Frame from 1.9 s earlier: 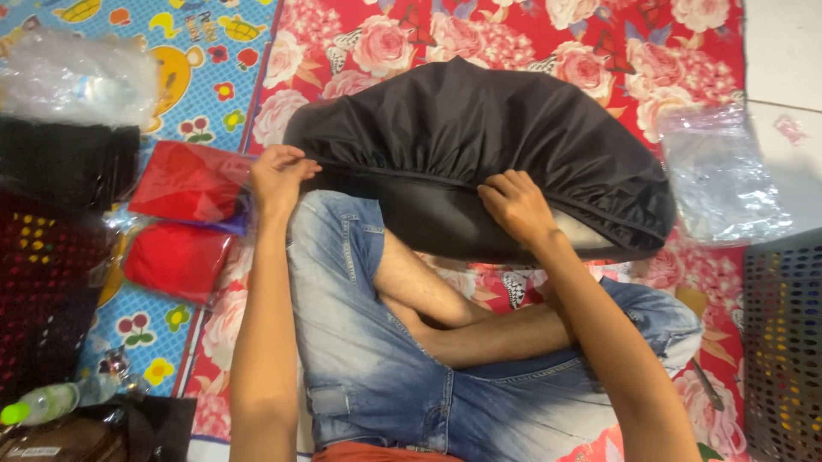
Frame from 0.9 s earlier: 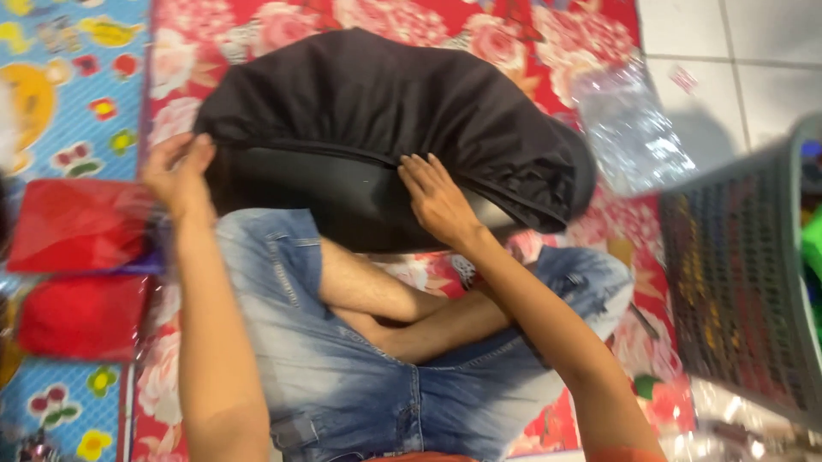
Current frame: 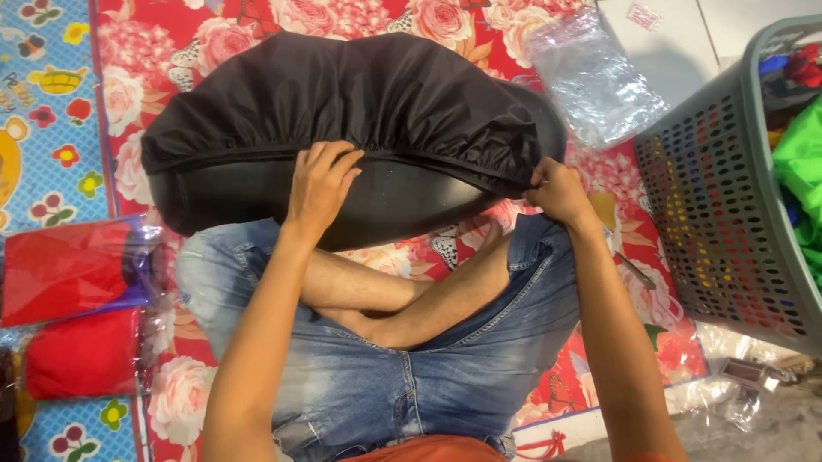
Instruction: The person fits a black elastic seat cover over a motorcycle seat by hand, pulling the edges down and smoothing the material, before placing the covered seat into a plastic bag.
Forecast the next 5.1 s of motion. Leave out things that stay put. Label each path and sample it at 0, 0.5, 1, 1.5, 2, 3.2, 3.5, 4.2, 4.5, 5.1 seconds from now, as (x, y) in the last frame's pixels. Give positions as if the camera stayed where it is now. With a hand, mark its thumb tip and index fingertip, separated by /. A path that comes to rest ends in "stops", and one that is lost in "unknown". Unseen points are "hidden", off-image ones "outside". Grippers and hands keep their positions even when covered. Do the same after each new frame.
black elastic seat cover: (344, 100) (358, 100) (365, 100) (358, 102) (350, 106) (351, 109) (339, 112) (308, 139) (300, 139) (303, 132)
left hand: (356, 166)/(357, 155) (359, 155)/(359, 152) (359, 156)/(360, 153) (359, 157)/(360, 155) (357, 161)/(354, 158) (139, 162)/(148, 178) (114, 183)/(127, 192) (68, 262)/(82, 265) (58, 264)/(70, 265) (69, 164)/(58, 188)
right hand: (527, 199)/(533, 184) (543, 181)/(560, 178) (543, 164)/(542, 151) (528, 188)/(537, 180) (527, 183)/(538, 187) (530, 190)/(547, 187) (527, 173)/(543, 171) (494, 159)/(503, 152) (380, 204)/(367, 190) (314, 215)/(307, 193)

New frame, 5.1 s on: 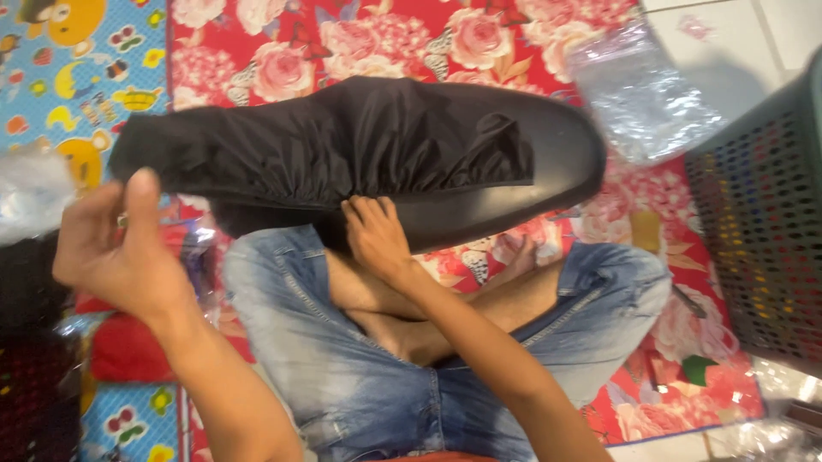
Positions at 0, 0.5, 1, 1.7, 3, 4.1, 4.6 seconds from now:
black elastic seat cover: (340, 144) (444, 123) (438, 126) (424, 133) (416, 129) (414, 129) (412, 135)
left hand: (142, 171)/(132, 191) (585, 166)/(587, 167) (368, 202)/(366, 185) (353, 193)/(356, 185) (348, 199)/(346, 202) stops
right hand: (348, 222)/(343, 201) (380, 180)/(383, 193) (376, 183)/(381, 196) (405, 175)/(410, 187) (525, 166)/(532, 162) (512, 94)/(510, 104) (505, 93)/(515, 109)

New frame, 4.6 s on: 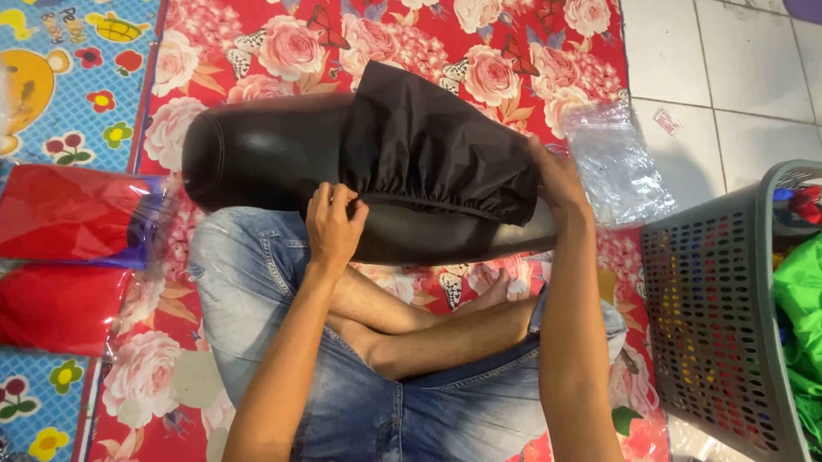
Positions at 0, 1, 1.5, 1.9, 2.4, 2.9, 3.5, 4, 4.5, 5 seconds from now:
black elastic seat cover: (434, 151) (438, 151) (453, 149) (442, 147) (445, 150) (452, 157) (443, 153) stops
left hand: (354, 202)/(351, 202) (359, 198)/(355, 196) (368, 196)/(371, 191) (366, 191)/(369, 191) (365, 198)/(365, 199) (357, 186)/(360, 190) (421, 226)/(429, 217) (419, 219)/(430, 207) (436, 212)/(431, 206) (435, 206)/(428, 210)
right hand: (529, 137)/(528, 153) (524, 207)/(540, 199) (530, 214)/(542, 210) (514, 217)/(523, 211) (514, 222)/(529, 213) (523, 224)/(539, 221) (513, 229)/(529, 225) (513, 230)/(529, 225) (516, 230)/(531, 226) (501, 241)/(541, 214)

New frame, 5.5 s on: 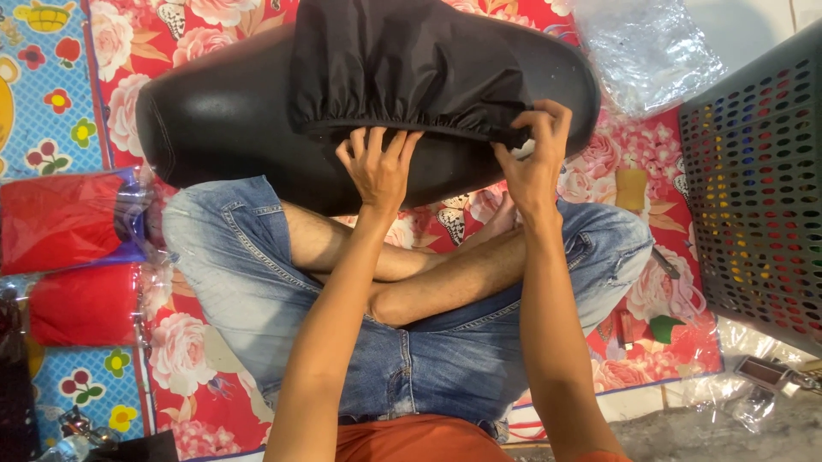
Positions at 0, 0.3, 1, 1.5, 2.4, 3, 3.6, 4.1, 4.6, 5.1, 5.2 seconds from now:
left hand: (416, 133)/(403, 136) (417, 130)/(404, 130) (397, 127)/(391, 132) (373, 108)/(376, 123) (368, 120)/(358, 119) (370, 120)/(361, 119) (306, 93)/(291, 107) (295, 96)/(284, 102) outside outside/(292, 28) outside/(291, 26)
right hand: (497, 145)/(519, 127) (498, 141)/(517, 134) (502, 139)/(533, 132) (505, 134)/(531, 128) (505, 135)/(530, 124) (512, 135)/(520, 135) (504, 140)/(519, 135) (509, 143)/(513, 140) (534, 123)/(548, 111) (545, 101)/(555, 86) (545, 99)/(555, 85)

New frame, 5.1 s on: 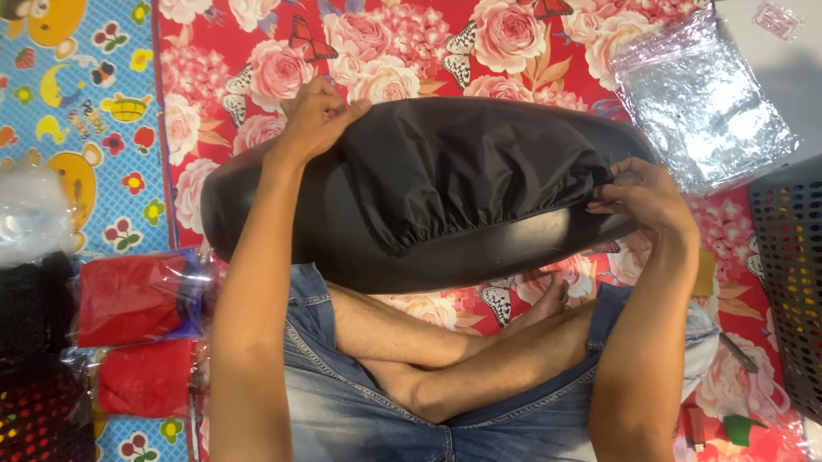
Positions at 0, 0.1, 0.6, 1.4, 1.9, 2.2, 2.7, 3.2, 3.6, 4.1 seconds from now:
black elastic seat cover: (460, 164) (460, 165) (461, 164) (456, 177) (443, 214) (445, 219) (441, 222) (438, 214) (432, 211) (429, 209)
left hand: (368, 105)/(341, 130) (366, 104)/(340, 128) (358, 173)/(339, 177) (361, 206)/(352, 209) (433, 293)/(431, 292) (432, 291)/(427, 286) (428, 294)/(424, 290) (423, 283)/(425, 285) (383, 286)/(389, 286) (407, 255)/(399, 245)
right hand: (597, 193)/(607, 178) (596, 192)/(608, 178) (599, 192)/(610, 176) (511, 300)/(535, 294) (419, 354)/(431, 340) (452, 329)/(449, 323) (457, 328)/(491, 314) (457, 335)/(425, 301) (472, 290)/(448, 275) (439, 259)/(448, 246)

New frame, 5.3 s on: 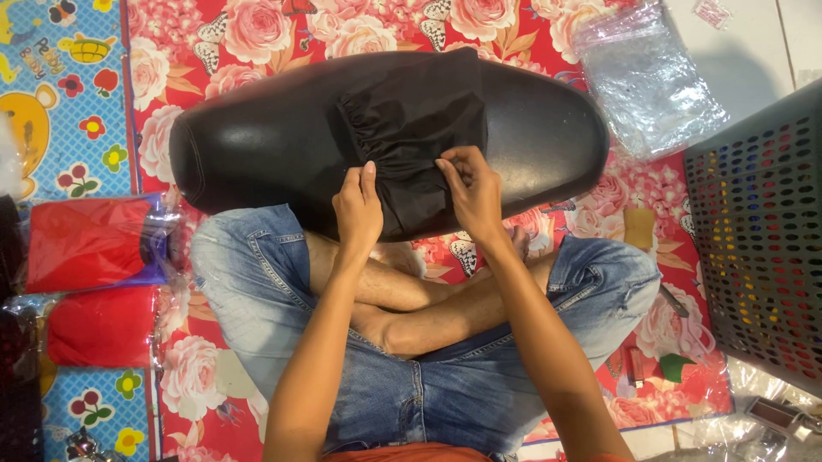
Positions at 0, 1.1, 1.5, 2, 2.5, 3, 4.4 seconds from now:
black elastic seat cover: (417, 139) (417, 141) (421, 142) (422, 140) (412, 159) stops
left hand: (369, 167)/(373, 176) (380, 171)/(373, 166) (379, 219)/(393, 186) (366, 210)/(384, 190) (363, 165)/(359, 198) (366, 167)/(343, 138) (374, 149)/(364, 142)
right hand: (441, 163)/(443, 160) (443, 163)/(445, 159) (442, 163)/(449, 158) (460, 216)/(453, 176) (459, 164)/(456, 169) (454, 120)/(445, 134) (456, 111)/(459, 127)

